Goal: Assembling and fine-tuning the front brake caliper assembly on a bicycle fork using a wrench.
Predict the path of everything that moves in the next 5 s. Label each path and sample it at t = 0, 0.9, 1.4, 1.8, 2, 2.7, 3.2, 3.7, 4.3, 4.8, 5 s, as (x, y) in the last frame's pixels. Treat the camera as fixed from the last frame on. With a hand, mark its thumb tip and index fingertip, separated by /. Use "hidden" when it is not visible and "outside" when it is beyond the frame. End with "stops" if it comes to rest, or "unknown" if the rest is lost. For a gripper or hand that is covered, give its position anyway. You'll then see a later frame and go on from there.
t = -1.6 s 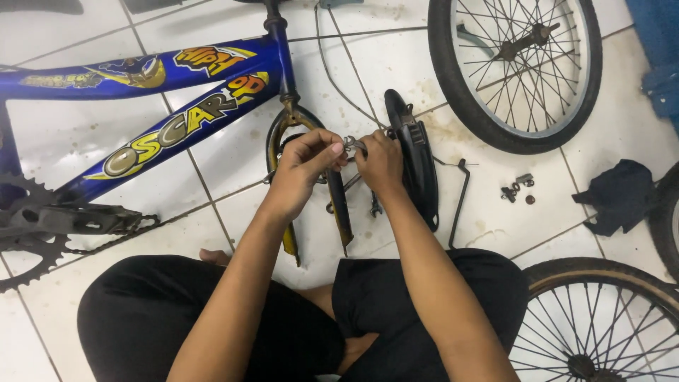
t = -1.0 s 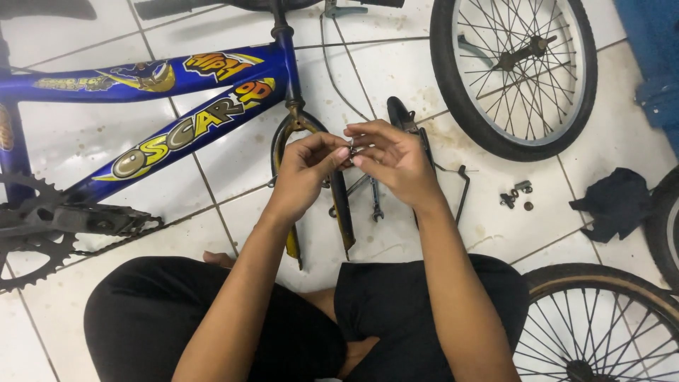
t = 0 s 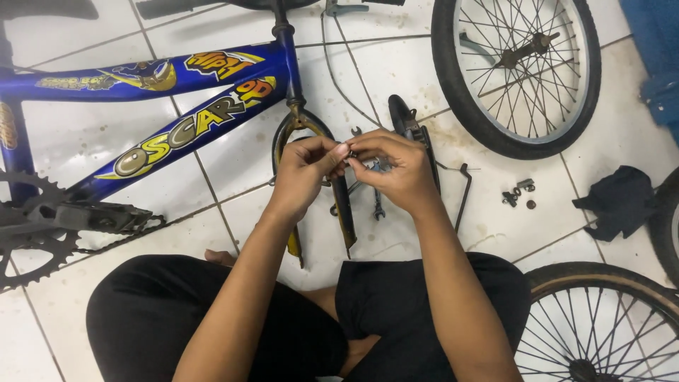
small metal bolt with nut: (350, 153) (350, 146) (346, 146) (346, 146) (345, 143) (327, 132) (333, 138) (335, 141) (349, 147) (359, 148) (363, 147)
small dark open-end wrench: (358, 134) (358, 134) (358, 134) (358, 134) (358, 134) (377, 137) (375, 132) (382, 141) stops
left hand: (345, 148)/(348, 158) (348, 143)/(342, 150) (343, 142)/(339, 151) (342, 141)/(339, 151) (340, 139)/(337, 148) (324, 131)/(322, 133) (330, 136)/(327, 140) (330, 143)/(331, 144) (352, 156)/(348, 146) (360, 161)/(356, 150) (363, 160)/(358, 150)
right hand: (348, 161)/(349, 149) (373, 132)/(342, 131) (397, 127)/(345, 144) (398, 126)/(367, 189) (393, 124)/(369, 145) (376, 147)/(377, 138) (358, 161)/(365, 152) (361, 169)/(364, 162) (351, 145)/(350, 133) (382, 157)/(384, 142) (385, 153)/(384, 143)

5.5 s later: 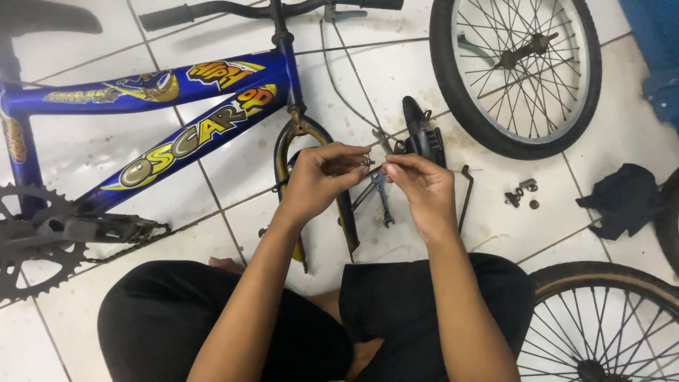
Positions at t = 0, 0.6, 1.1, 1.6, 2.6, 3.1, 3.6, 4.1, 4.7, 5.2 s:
right hand: (388, 171)/(388, 162) (373, 175)/(372, 164) (373, 168)/(369, 172) (375, 165)/(370, 182) (373, 169)/(372, 180) (371, 176)/(371, 168) (370, 175)/(370, 169) (369, 174)/(370, 170) (378, 165)/(373, 175) (373, 170)/(370, 170)

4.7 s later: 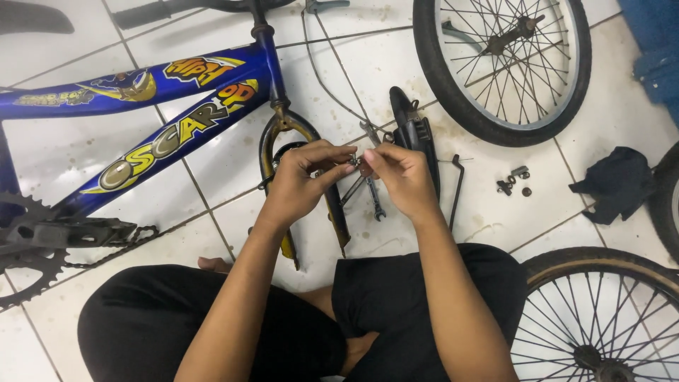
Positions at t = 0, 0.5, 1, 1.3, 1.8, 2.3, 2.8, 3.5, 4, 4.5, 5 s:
small metal bolt with nut: (354, 160) (354, 160) (353, 160) (352, 160) (349, 157) (349, 158) (348, 159) (343, 153) (328, 146) (337, 149) (335, 149)
left hand: (353, 172)/(355, 149) (352, 171)/(355, 149) (353, 171)/(357, 149) (351, 170)/(356, 150) (348, 168)/(348, 144) (350, 168)/(348, 145) (348, 168)/(348, 148) (341, 163)/(344, 140) (330, 152)/(329, 134) (338, 159)/(336, 141) (335, 157)/(334, 143)
right hand: (365, 154)/(361, 165) (360, 160)/(357, 161) (358, 160)/(356, 159) (356, 162)/(355, 165) (353, 165)/(353, 159) (352, 166)/(354, 158) (353, 167)/(353, 158) (367, 153)/(369, 139) (376, 159)/(378, 143) (366, 144)/(373, 137) (336, 154)/(337, 148)

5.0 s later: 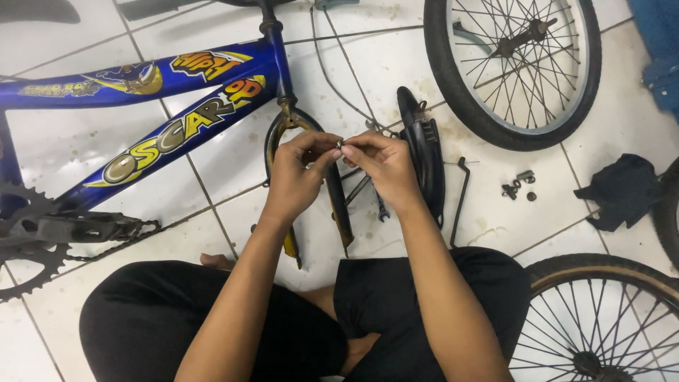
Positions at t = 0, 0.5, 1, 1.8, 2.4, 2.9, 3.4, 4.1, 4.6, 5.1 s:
small dark open-end wrench: (372, 127) (372, 127) (374, 137) (391, 124) (364, 156) (366, 161) (363, 163) (342, 161) (375, 156) (382, 150)
left hand: (341, 154)/(340, 139) (337, 155)/(341, 146) (339, 151)/(337, 141) (329, 141)/(338, 127) (337, 142)/(342, 133) (341, 149)/(343, 140) (343, 150)/(345, 140) (335, 142)/(333, 133) (332, 140)/(332, 133) (346, 149)/(349, 142)
right hand: (342, 150)/(343, 144) (341, 150)/(340, 150) (373, 154)/(375, 137) (382, 137)/(380, 130) (363, 154)/(356, 166) (365, 154)/(357, 169) (360, 160)/(354, 179) (347, 157)/(341, 175) (351, 160)/(367, 173) (353, 149)/(355, 144)

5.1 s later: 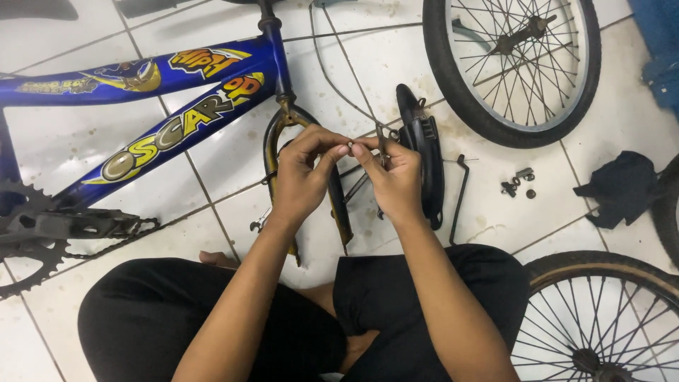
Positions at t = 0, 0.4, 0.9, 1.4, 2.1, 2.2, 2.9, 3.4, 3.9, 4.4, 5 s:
small metal bolt with nut: (350, 143) (347, 144) (348, 143) (351, 145) (314, 152) (295, 158) hidden hidden hidden hidden hidden
small dark open-end wrench: (382, 149) (377, 151) (376, 147) (378, 144) (352, 138) (335, 137) (271, 159) (332, 126) (325, 102) (341, 111) (366, 154)
brake caliper: (278, 159) (278, 159) (278, 159) (278, 159) (278, 159) (278, 159) (278, 159) (278, 159) (278, 159) (278, 159) (297, 170)
left hand: (346, 148)/(349, 141) (344, 147)/(346, 144) (344, 146)/(346, 143) (348, 150)/(347, 136) (311, 156)/(308, 148) (293, 166)/(289, 156) (290, 180)/(285, 168) (313, 151)/(309, 135) (310, 149)/(318, 138) (296, 157)/(309, 143) (284, 171)/(297, 158)
right hand: (353, 148)/(355, 143) (353, 147)/(351, 145) (351, 146)/(352, 145) (358, 148)/(357, 146) (335, 146)/(332, 145) (319, 148)/(315, 152) (270, 174)/(260, 172) (331, 141)/(323, 134) (321, 115)/(310, 107) (335, 126)/(326, 117) (359, 165)/(352, 154)

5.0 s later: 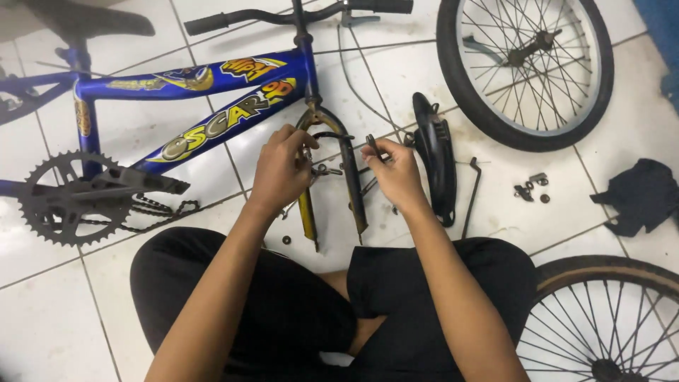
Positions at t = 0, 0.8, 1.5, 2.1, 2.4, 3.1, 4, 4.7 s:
small dark open-end wrench: (377, 151) (376, 174) (368, 168) (381, 154) (382, 155) (392, 153) (390, 158) (381, 185)
brake caliper: (320, 155) (341, 159) (325, 152) (332, 151) (332, 156) (348, 147) (343, 156) (348, 163)
left hand: (303, 163)/(315, 150) (346, 174)/(340, 155) (334, 163)/(324, 144) (330, 152)/(333, 143) (328, 149)/(333, 143) (317, 150)/(332, 127) (330, 143)/(344, 148) (306, 149)/(365, 131)
right hand: (370, 160)/(363, 151) (367, 171)/(357, 153) (346, 163)/(345, 182) (364, 150)/(357, 166) (365, 155)/(363, 167) (372, 147)/(369, 158) (377, 151)/(369, 176) (405, 142)/(381, 180)

